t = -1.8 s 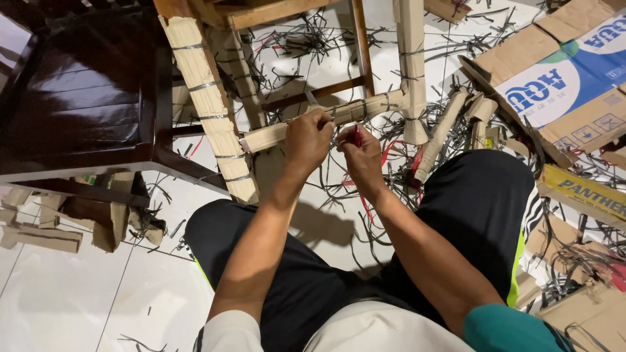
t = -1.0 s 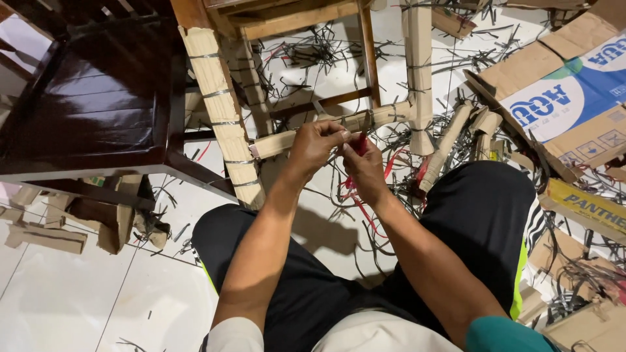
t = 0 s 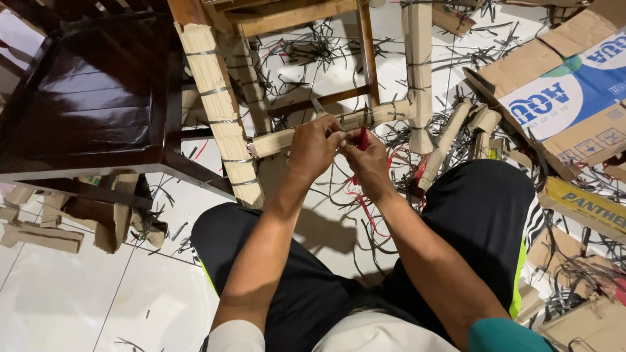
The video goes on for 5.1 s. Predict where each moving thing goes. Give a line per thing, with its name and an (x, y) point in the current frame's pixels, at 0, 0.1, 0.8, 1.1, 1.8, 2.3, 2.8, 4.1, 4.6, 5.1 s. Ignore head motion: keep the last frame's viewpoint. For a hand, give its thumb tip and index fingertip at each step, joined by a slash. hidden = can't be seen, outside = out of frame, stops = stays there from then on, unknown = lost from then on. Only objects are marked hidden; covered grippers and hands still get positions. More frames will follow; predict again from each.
red-handled cutter: (363, 137) (364, 136) (359, 137) (361, 139) (360, 134) (367, 134) (366, 130) (371, 131) (355, 172) (371, 144)
left hand: (342, 135)/(341, 136) (341, 133)/(342, 133) (343, 134)/(341, 134) (340, 134)/(340, 134) (342, 133)/(342, 133) (342, 130)/(332, 113) (342, 131)/(333, 114) (335, 115)/(328, 129) (335, 90)/(341, 89) (353, 149)/(355, 149)
right hand: (338, 142)/(341, 138) (336, 142)/(341, 138) (340, 149)/(340, 139) (343, 143)/(341, 138) (338, 136)/(341, 138) (345, 135)/(346, 135) (350, 128)/(347, 133) (358, 130)/(355, 136) (347, 172)/(342, 172) (348, 131)/(346, 131)

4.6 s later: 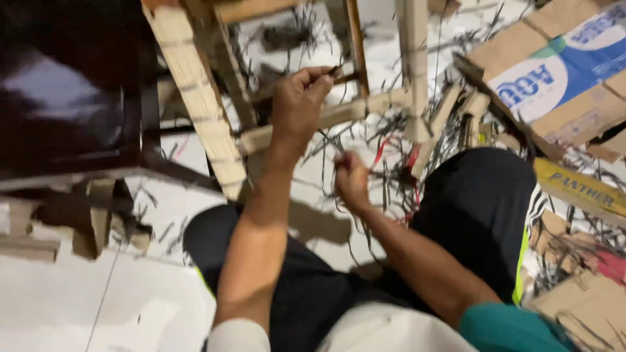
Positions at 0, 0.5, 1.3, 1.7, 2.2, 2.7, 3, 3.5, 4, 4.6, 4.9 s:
red-handled cutter: (349, 161) (368, 133) (357, 163) (356, 136) (357, 140) (356, 149) (352, 155) (362, 153) (357, 103) (369, 95) (368, 97)
black plastic tying string: (335, 127) (345, 126) (337, 141) (339, 125) (338, 124) (336, 134) (334, 142) (336, 143) (330, 116) (332, 128) (333, 132)
left hand: (330, 77)/(336, 75) (349, 139)/(350, 139) (332, 92)/(327, 105) (337, 96)/(330, 105) (335, 82)/(335, 84) (331, 102)/(334, 107) (335, 106)/(339, 118) (331, 107)/(337, 116) (317, 128)/(322, 119) (334, 151)/(335, 154) (339, 158)/(340, 162)
right hand: (341, 162)/(336, 162) (344, 120)/(341, 121) (346, 161)/(343, 154) (340, 141)/(346, 136) (342, 140)/(341, 137) (340, 144)/(337, 141) (336, 153)/(332, 152) (348, 143)/(342, 146) (344, 98)/(339, 105) (355, 91)/(350, 99) (355, 93)/(350, 100)

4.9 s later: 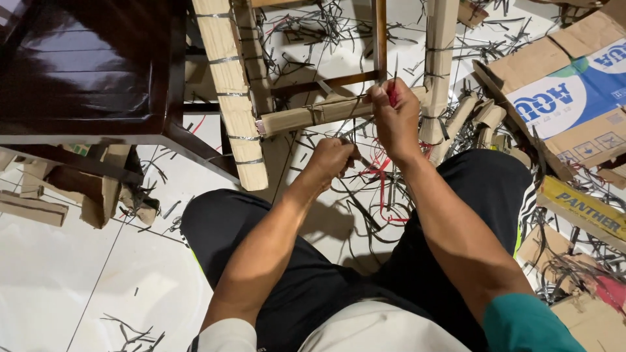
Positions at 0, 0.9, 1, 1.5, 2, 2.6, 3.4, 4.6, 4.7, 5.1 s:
red-handled cutter: (392, 94) (396, 87) (391, 87) (392, 115) (384, 132) (378, 126) (390, 111) (373, 135) stops
black plastic tying string: (353, 125) (347, 132) (347, 132) (357, 117) (361, 128) (354, 124) (362, 111) (356, 128) (357, 128) (362, 131)
left hand: (355, 152)/(355, 156) (310, 130)/(305, 134) (307, 130)/(307, 135) (347, 125)/(355, 123) (362, 119)/(361, 123) (350, 115)/(353, 110) (361, 112)/(359, 110) (353, 117)/(353, 125) (355, 124)/(359, 127) (357, 143)/(365, 136)
right hand: (380, 88)/(374, 96) (380, 93)/(379, 95) (372, 92)/(370, 95) (369, 113)/(366, 119) (362, 128)/(364, 134) (357, 127)/(355, 121) (368, 104)/(367, 109) (364, 128)/(359, 128) (363, 129)/(360, 130) (367, 129)/(365, 130)

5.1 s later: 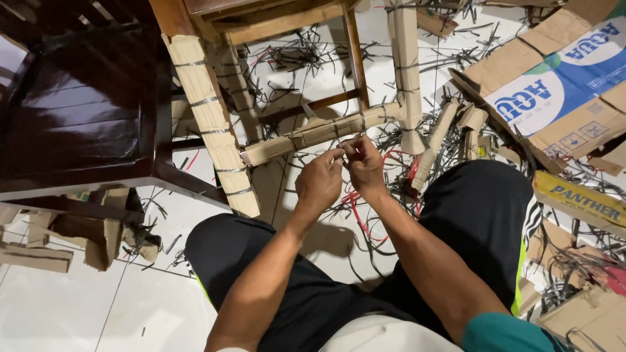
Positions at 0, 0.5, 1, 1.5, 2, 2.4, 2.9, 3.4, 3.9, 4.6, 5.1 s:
red-handled cutter: (356, 150) (358, 147) (366, 148) (371, 152) (362, 143) (363, 142) (362, 144) (358, 145) stops
left hand: (339, 163)/(347, 156) (337, 153)/(344, 148) (339, 150)/(345, 144) (345, 157)/(350, 145) (337, 148)/(342, 148) stops
right hand: (350, 148)/(348, 149) (348, 150)/(344, 150) (349, 151)/(345, 152) (353, 144)/(351, 148) (337, 143)/(335, 141) (344, 142)/(342, 142) (342, 143)/(335, 136) (341, 146)/(340, 145) (346, 147)/(344, 145) (340, 151)/(339, 144) (348, 149)/(343, 143)

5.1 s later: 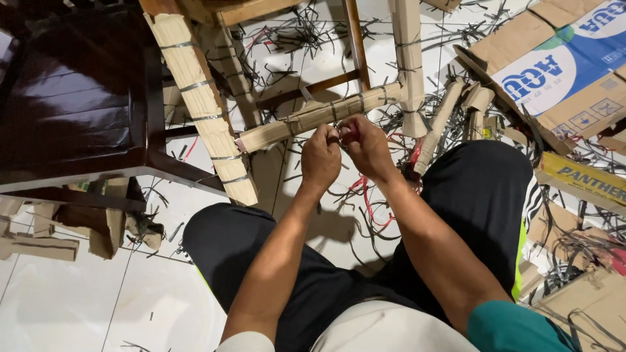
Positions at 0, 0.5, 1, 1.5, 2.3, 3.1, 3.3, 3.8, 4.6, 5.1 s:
red-handled cutter: (352, 129) (360, 129) (355, 131) (358, 129) (368, 117) (369, 126) (368, 124) (364, 133) (360, 145) (367, 151)
black plastic tying string: (337, 129) (339, 131) (339, 136) (339, 134) (335, 136) (340, 134) (340, 129) (338, 149) (339, 155) (341, 153)
left hand: (332, 136)/(336, 139) (333, 135)/(338, 139) (334, 135)/(339, 141) (335, 133)/(340, 140) (330, 136)/(332, 136) (336, 130)/(340, 133) (333, 135)/(335, 137) (333, 146)/(336, 146) (336, 151)/(338, 153) (331, 146)/(332, 146)
right hand: (346, 133)/(340, 127) (357, 140)/(339, 124) (344, 135)/(343, 133) (346, 132)/(340, 127) (352, 121)/(350, 125) (356, 139)/(351, 132) (356, 124)/(356, 126) (345, 143)/(348, 146) (349, 144)/(348, 156) (351, 160)/(354, 164)

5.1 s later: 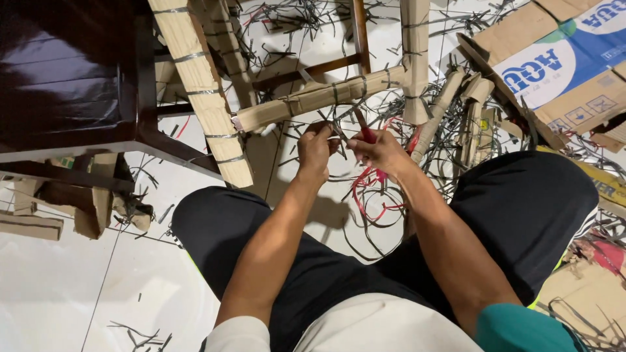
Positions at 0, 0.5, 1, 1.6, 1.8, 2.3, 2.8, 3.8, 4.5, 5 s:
red-handled cutter: (368, 134) (434, 90) (468, 92) (372, 127) (362, 141) (365, 152) (340, 131) (352, 134) (316, 149) (304, 147)
black plastic tying string: (340, 136) (371, 160) (350, 148) (332, 129) (325, 128) (336, 129) (324, 120) (330, 119) (289, 135) (278, 136)
left hand: (331, 128)/(331, 128) (368, 142)/(369, 150) (337, 126)/(336, 136) (314, 111)/(311, 120) (308, 98)/(304, 110) (305, 69)/(305, 79) (318, 83)/(309, 96) (294, 74)/(292, 91) (274, 122)/(269, 106) (281, 90)/(255, 76)
right hand: (351, 143)/(354, 147) (411, 89)/(409, 92) (450, 94)/(453, 70) (356, 134)/(351, 138) (348, 146)/(346, 152) (354, 152)/(350, 154) (330, 135)/(329, 135) (338, 132)/(334, 134) (299, 148)/(295, 147) (287, 145)/(284, 144)

